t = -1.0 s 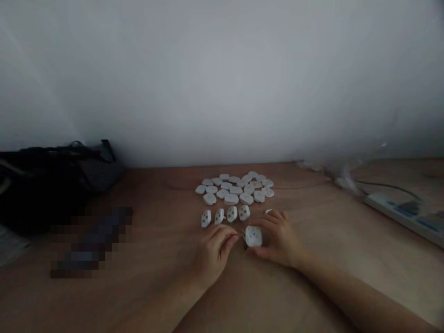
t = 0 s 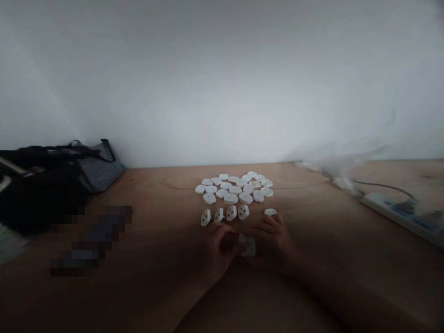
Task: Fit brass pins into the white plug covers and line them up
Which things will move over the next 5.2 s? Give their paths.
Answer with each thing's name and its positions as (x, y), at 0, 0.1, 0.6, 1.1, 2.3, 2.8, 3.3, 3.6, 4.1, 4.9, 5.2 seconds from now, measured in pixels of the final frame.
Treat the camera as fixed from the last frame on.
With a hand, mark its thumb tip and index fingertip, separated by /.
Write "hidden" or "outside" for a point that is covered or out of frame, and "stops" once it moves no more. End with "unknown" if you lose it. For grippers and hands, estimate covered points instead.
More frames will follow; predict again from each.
white plug cover: (248, 245) (250, 240) (254, 234) (251, 239) (243, 248) (244, 247) (242, 249) (238, 243) (236, 242) (239, 247) (240, 246)
left hand: (241, 241)/(235, 237) (236, 238)/(233, 237) (246, 258)/(250, 251) (237, 255)/(240, 259) (237, 243)/(242, 240) (242, 253)/(247, 242) (245, 273)/(243, 235) (240, 259)/(238, 231) (237, 257)/(234, 230) (242, 264)/(241, 234) (242, 262)/(241, 235)
right hand: (244, 257)/(244, 235) (248, 253)/(247, 230) (251, 244)/(251, 224) (248, 253)/(248, 229) (240, 270)/(240, 233) (240, 267)/(240, 230) (242, 278)/(241, 225) (245, 265)/(242, 224) (247, 246)/(242, 246) (254, 232)/(250, 237) (251, 240)/(247, 241)

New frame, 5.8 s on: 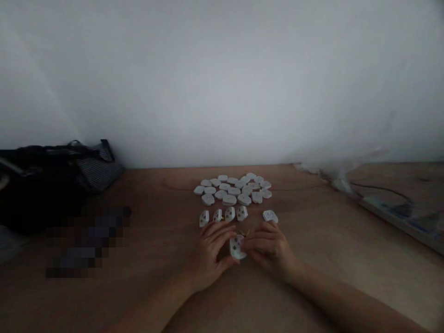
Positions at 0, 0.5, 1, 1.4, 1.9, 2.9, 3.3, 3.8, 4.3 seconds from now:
white plug cover: (237, 247) (241, 247) (259, 210) (253, 212) stops
white plug cover: (271, 216) (271, 216) (271, 216) (271, 216) (269, 223) (248, 246) (248, 245) (246, 248) (250, 243)
brass pin: hidden hidden hidden hidden hidden (237, 242) (242, 246) (240, 248) (247, 240)
left hand: (241, 262)/(239, 235) (243, 265)/(240, 236) (247, 272)/(250, 237) (249, 277)/(254, 240) (239, 257)/(245, 251) (232, 241)/(236, 242) (237, 247)/(239, 250) (238, 244)/(237, 239) (234, 241)/(235, 246)
right hand: (245, 250)/(241, 251) (242, 270)/(240, 237) (259, 219)/(259, 205) (253, 219)/(253, 204) (270, 232)/(266, 218) (248, 261)/(245, 238) (247, 261)/(245, 237) (245, 264)/(243, 238) (250, 256)/(249, 234)

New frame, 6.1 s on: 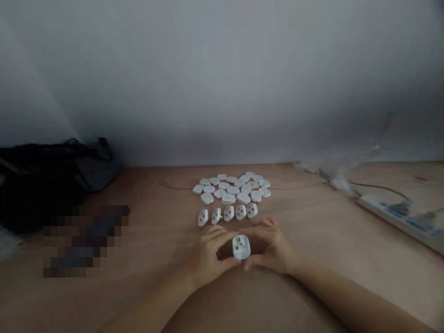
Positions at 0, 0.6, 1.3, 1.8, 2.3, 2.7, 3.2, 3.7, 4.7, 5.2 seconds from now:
white plug cover: (241, 247) (233, 239) (238, 242) (238, 243) (242, 248) (265, 209) stops
white plug cover: (203, 217) (203, 217) (203, 217) (203, 217) (203, 217) (203, 217) (203, 217) (203, 217) (203, 218) (235, 243)
brass pin: (242, 232) (242, 232) (243, 240) (240, 243) hidden hidden hidden hidden hidden hidden
left hand: (242, 261)/(241, 236) (234, 250)/(231, 230) (239, 254)/(235, 233) (243, 257)/(237, 235) (245, 263)/(240, 239) (241, 263)/(240, 235) (240, 261)/(241, 237) (233, 264)/(238, 238) (208, 221)/(212, 207) (238, 253)/(234, 233)
right hand: (245, 273)/(239, 233) (246, 243)/(239, 237) (248, 237)/(248, 239) (244, 243)/(242, 243) (245, 274)/(237, 238) (264, 219)/(264, 204) (265, 216)/(266, 198) (251, 267)/(239, 234) (252, 262)/(241, 238) (252, 262)/(242, 238)

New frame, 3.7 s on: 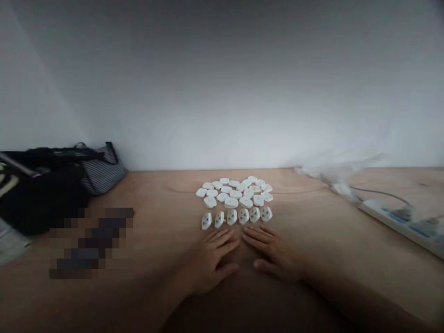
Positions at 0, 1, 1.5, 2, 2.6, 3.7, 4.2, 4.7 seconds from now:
white plug cover: (206, 221) (207, 221) (238, 246) (241, 240) (216, 225) hidden (206, 223) (206, 223)
white plug cover: (219, 219) (219, 219) (219, 219) (219, 219) (219, 219) (228, 227) (241, 241) (223, 223)
left hand: (237, 267)/(242, 241) (212, 224)/(215, 210) (242, 256)/(238, 236) (246, 251)/(240, 232) (221, 234)/(214, 213) (233, 237)/(234, 216) (245, 254)/(241, 231) (226, 233)/(224, 213)
right hand: (254, 270)/(242, 237) (256, 265)/(244, 241) (256, 265)/(245, 241) (254, 265)/(241, 232) (258, 257)/(247, 240) (259, 254)/(248, 235) (255, 264)/(243, 240) (258, 253)/(249, 232)

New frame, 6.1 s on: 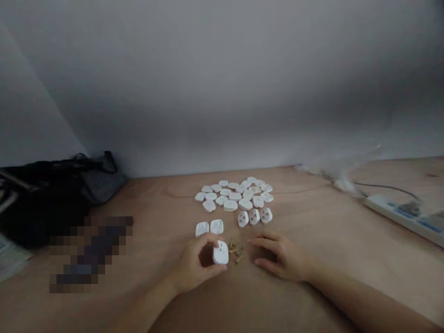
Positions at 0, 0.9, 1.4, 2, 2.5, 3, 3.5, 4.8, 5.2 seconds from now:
white plug cover: (254, 216) (254, 216) (254, 216) (254, 216) (254, 216) (254, 216) (254, 216) (254, 216) (264, 241)
white plug cover: (221, 253) (223, 228) (230, 225) stops
white plug cover: (243, 218) (243, 218) (243, 218) (243, 220) (256, 243) (253, 246) (259, 241) (241, 225) (241, 225)
left hand: (223, 266)/(220, 249) (226, 239)/(226, 221) (234, 235)/(237, 215) (219, 271)/(226, 260) (223, 270)/(228, 247) (231, 272)/(239, 250) (229, 270)/(236, 250) stops
right hand: (260, 263)/(248, 244) (260, 264)/(248, 245) (260, 264)/(248, 247) (245, 228)/(240, 215) (258, 252)/(253, 232) (255, 262)/(252, 239) (260, 254)/(253, 230) (254, 224)/(252, 208) (266, 253)/(255, 231)

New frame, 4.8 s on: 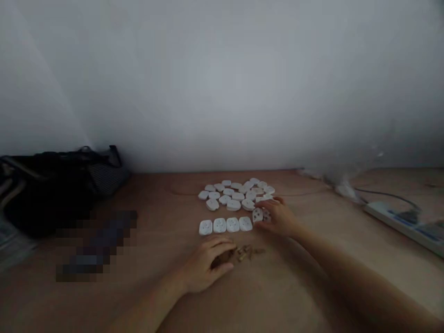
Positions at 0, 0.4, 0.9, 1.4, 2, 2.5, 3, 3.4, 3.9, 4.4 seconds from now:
white plug cover: (257, 216) (268, 240) (264, 242) (264, 240) (265, 236) (250, 252) (266, 221) (258, 221) stops
white plug cover: (267, 216) (267, 216) (267, 216) (267, 216) (267, 216) (267, 216) (267, 216) (267, 216) (269, 217) (276, 227)
left hand: (231, 266)/(239, 247) (232, 266)/(239, 248) (232, 265)/(239, 247) (233, 265)/(239, 248) (232, 265)/(239, 247) (243, 256)/(245, 254) (233, 259)/(234, 258) (221, 249)/(223, 248) (225, 246)/(223, 245) (218, 238)/(219, 241)
right hand: (258, 223)/(256, 208) (270, 251)/(260, 230) (265, 257)/(264, 241) (266, 255)/(266, 240) (269, 245)/(263, 230) (252, 270)/(245, 246) (266, 228)/(267, 215) (261, 227)/(259, 216) (269, 225)/(266, 208) (275, 236)/(270, 221)

